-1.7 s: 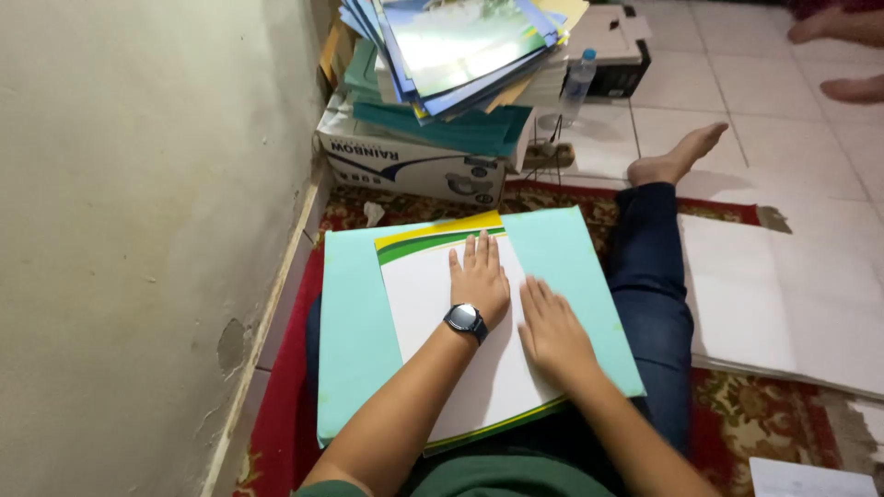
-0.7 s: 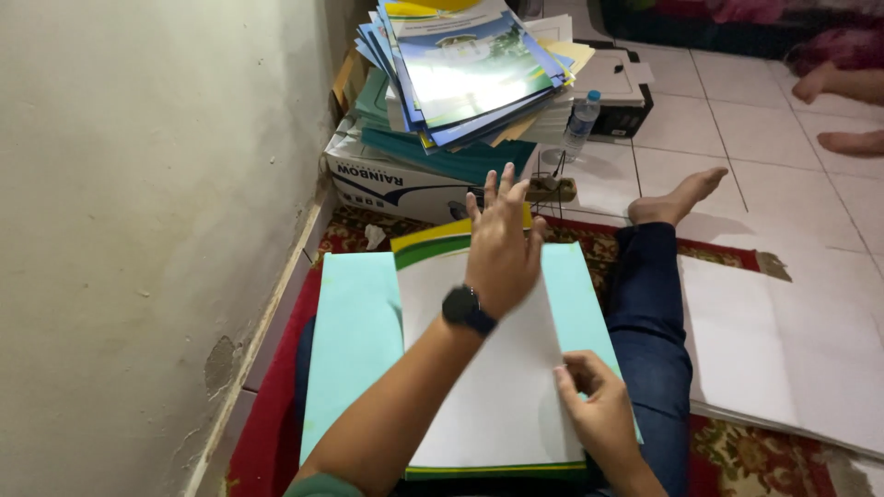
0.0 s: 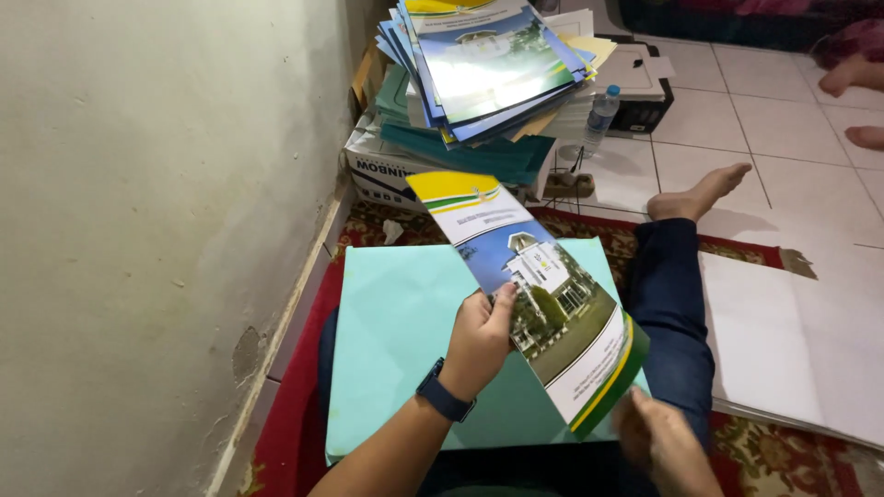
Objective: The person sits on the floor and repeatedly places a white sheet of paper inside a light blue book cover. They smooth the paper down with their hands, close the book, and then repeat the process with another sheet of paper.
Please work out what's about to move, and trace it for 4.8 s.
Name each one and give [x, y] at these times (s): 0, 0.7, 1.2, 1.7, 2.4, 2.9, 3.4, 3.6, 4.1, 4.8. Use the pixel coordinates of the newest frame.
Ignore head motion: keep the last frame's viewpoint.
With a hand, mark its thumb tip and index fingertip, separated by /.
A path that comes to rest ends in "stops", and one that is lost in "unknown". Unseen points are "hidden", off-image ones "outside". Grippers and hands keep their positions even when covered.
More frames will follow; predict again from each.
printed paper folder with yellow and green trim: [532, 293] [563, 321] [520, 53] [493, 96] stops
printed paper folder with yellow and green trim: [798, 345] [798, 345] [798, 345] [798, 345] [798, 345] [798, 345] [795, 340] [797, 340] [794, 342] [667, 342]
left hand: [516, 286]/[492, 335] [521, 290]/[541, 288] [482, 242]/[490, 273] [473, 252]/[484, 264] [606, 288]/[660, 289] [621, 325]/[634, 312] [625, 323]/[627, 321] [623, 323]/[625, 323] [619, 324]/[621, 324] [608, 334]/[593, 346]
right hand: [638, 390]/[617, 416] [635, 390]/[662, 425] [561, 95]/[569, 87] [465, 200]/[460, 193] [596, 334]/[614, 304] [710, 379]/[714, 366] [681, 381]/[701, 375] [682, 379]/[700, 377] [700, 375]/[703, 381] [617, 407]/[622, 415]

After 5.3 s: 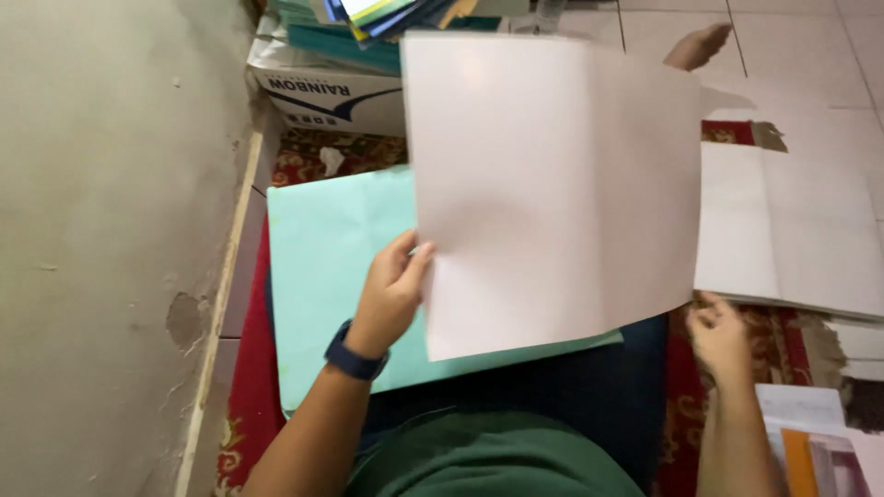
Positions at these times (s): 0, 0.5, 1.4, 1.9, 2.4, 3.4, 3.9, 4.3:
printed paper folder with yellow and green trim: [580, 200] [521, 250] [442, 275] [438, 281] [449, 276] [465, 270] stops
left hand: [431, 244]/[450, 237] [367, 302]/[389, 298] [342, 321]/[310, 270] [493, 227]/[489, 193] [477, 217]/[464, 179] [468, 216]/[462, 177] stops
right hand: [691, 312]/[699, 293] [724, 270]/[691, 253] [509, 312]/[515, 272] [505, 312]/[508, 271] [497, 288]/[497, 247] [482, 228]/[481, 191] [485, 229]/[484, 193] [490, 261]/[494, 223]

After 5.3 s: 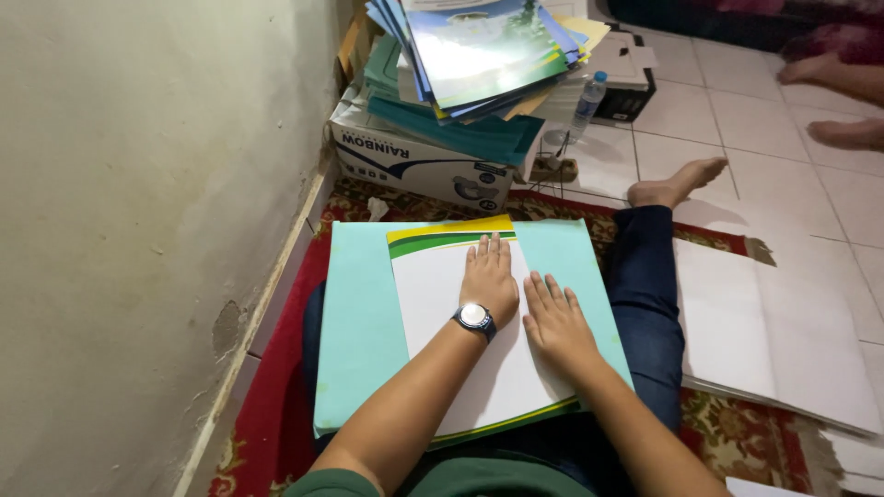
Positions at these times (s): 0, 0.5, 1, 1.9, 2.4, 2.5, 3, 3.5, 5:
right hand: [524, 316]/[527, 282] [515, 281]/[514, 251] [517, 293]/[518, 263] [517, 303]/[518, 271] [520, 306]/[523, 273] [513, 282]/[515, 251] [519, 305]/[521, 271] [496, 246]/[499, 217] [515, 285]/[517, 253]

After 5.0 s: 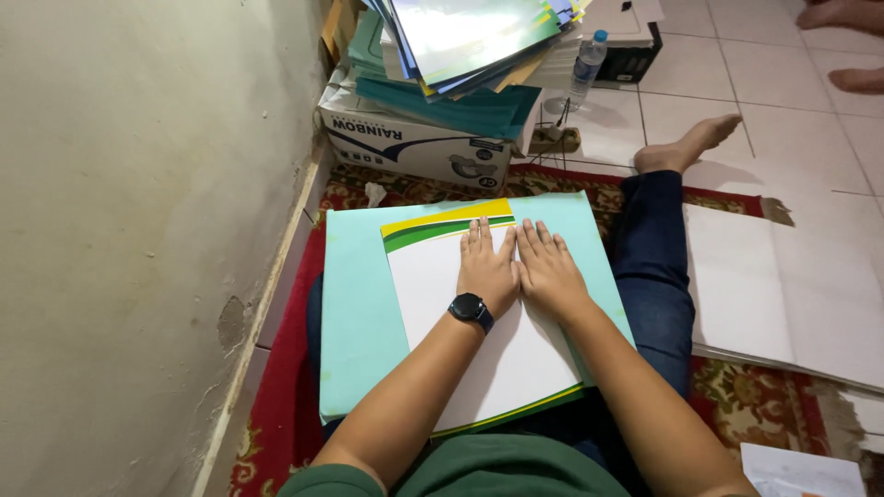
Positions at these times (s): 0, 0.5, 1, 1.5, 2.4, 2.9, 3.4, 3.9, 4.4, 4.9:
printed paper folder with yellow and green trim: [478, 315] [466, 322] [481, 317] [480, 316] [499, 284] [563, 247] [442, 304] [501, 295] [521, 296] [611, 202]
left hand: [512, 263]/[512, 229] [522, 209]/[501, 178] [533, 266]/[526, 234] [529, 265]/[526, 233] [542, 362]/[565, 336] [558, 363]/[567, 357] [496, 341]/[500, 362] [515, 363]/[518, 411] [525, 361]/[531, 415] [501, 264]/[497, 241]
right hand: [516, 264]/[517, 231] [542, 346]/[548, 303] [529, 303]/[534, 266] [560, 355]/[572, 311] [630, 327]/[602, 328] [644, 314]/[635, 298] [563, 400]/[553, 382] [539, 354]/[543, 375] [602, 362]/[586, 361] [638, 313]/[646, 329]

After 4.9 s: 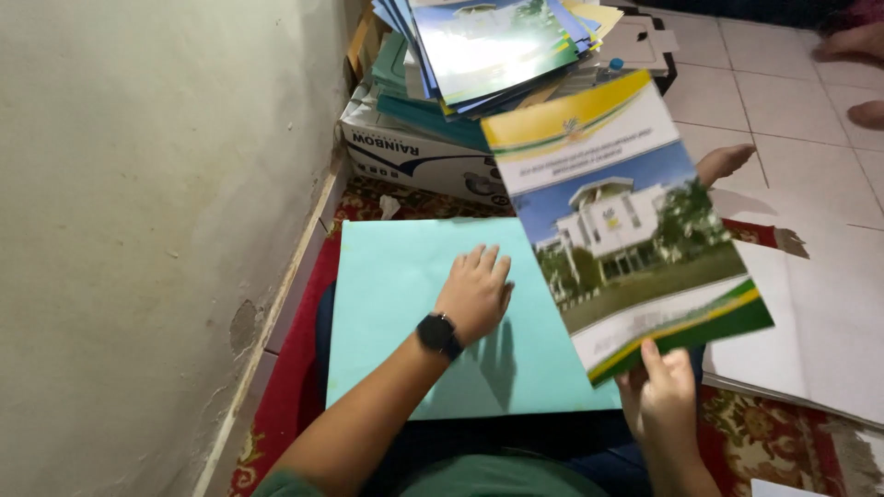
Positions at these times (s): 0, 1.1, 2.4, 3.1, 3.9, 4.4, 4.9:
printed paper folder with yellow and green trim: [622, 228] [497, 50] stops
printed paper folder with yellow and green trim: [804, 329] [804, 329] [794, 323] [806, 320] [619, 308] [619, 301] [526, 273]
left hand: [509, 283]/[506, 261] [518, 276]/[510, 248] [631, 302]/[627, 283] [625, 299]/[627, 283] [525, 322]/[532, 298] [502, 328]/[526, 273] [470, 319]/[461, 267]
right hand: [646, 340]/[653, 357] [530, 150]/[529, 148] [671, 358]/[692, 351] [747, 352]/[745, 346] [700, 365]/[708, 348] [749, 367]/[745, 366] [631, 398]/[598, 307]

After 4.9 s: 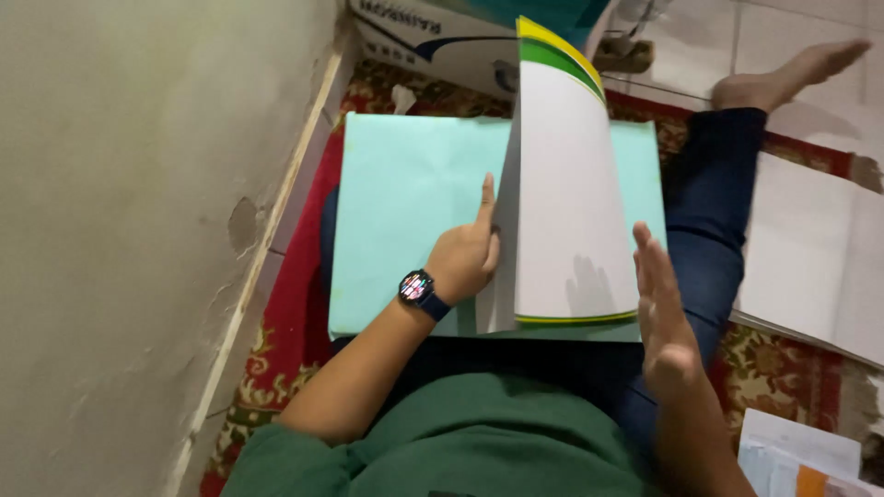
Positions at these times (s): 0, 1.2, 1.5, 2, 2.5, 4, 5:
printed paper folder with yellow and green trim: [566, 193] [485, 238] [487, 240] [499, 246] stops
left hand: [492, 240]/[487, 180] [567, 179]/[569, 143] [558, 174]/[560, 139] [547, 174]/[542, 135] [567, 171]/[545, 128] [581, 172]/[541, 117] [568, 159]/[530, 112]
right hand: [679, 355]/[652, 244] [552, 297]/[573, 252] [547, 262]/[566, 221] [550, 209]/[556, 170] [550, 235]/[561, 196] [533, 184]/[529, 138] [526, 163]/[528, 115]

